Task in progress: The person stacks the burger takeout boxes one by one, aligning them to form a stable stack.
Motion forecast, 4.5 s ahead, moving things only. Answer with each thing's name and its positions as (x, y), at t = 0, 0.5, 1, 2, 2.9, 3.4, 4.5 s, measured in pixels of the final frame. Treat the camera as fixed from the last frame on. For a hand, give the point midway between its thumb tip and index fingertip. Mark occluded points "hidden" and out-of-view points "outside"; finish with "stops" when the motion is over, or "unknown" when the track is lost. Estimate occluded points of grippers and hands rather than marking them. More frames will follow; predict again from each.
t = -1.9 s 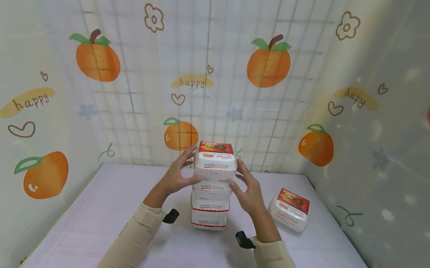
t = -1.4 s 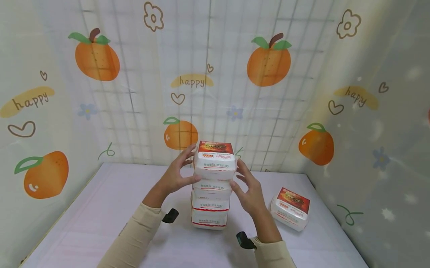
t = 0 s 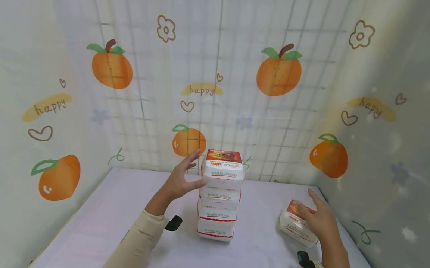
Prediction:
white burger box with red printed lid: (297, 223) (297, 222) (286, 216) (282, 212) (280, 213) (283, 204) (279, 178)
right hand: (314, 192) (314, 204) (303, 206) (298, 211) (301, 208) (303, 202) (300, 177)

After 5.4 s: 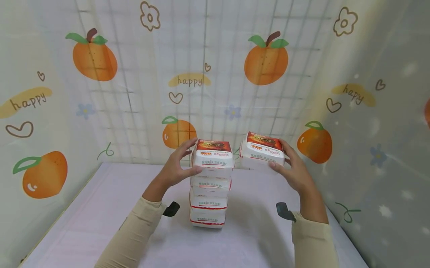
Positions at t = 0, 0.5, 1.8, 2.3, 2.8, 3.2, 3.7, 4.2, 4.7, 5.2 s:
white burger box with red printed lid: (262, 150) (257, 143) (225, 135) (221, 133) (219, 132) (219, 131) (216, 133) (216, 134) stops
left hand: (214, 152) (213, 153) (214, 142) (216, 138) (214, 136) (213, 136) (212, 137) (212, 139) stops
right hand: (284, 149) (280, 140) (249, 130) (245, 129) (245, 132) (244, 132) (243, 133) (242, 135) stops

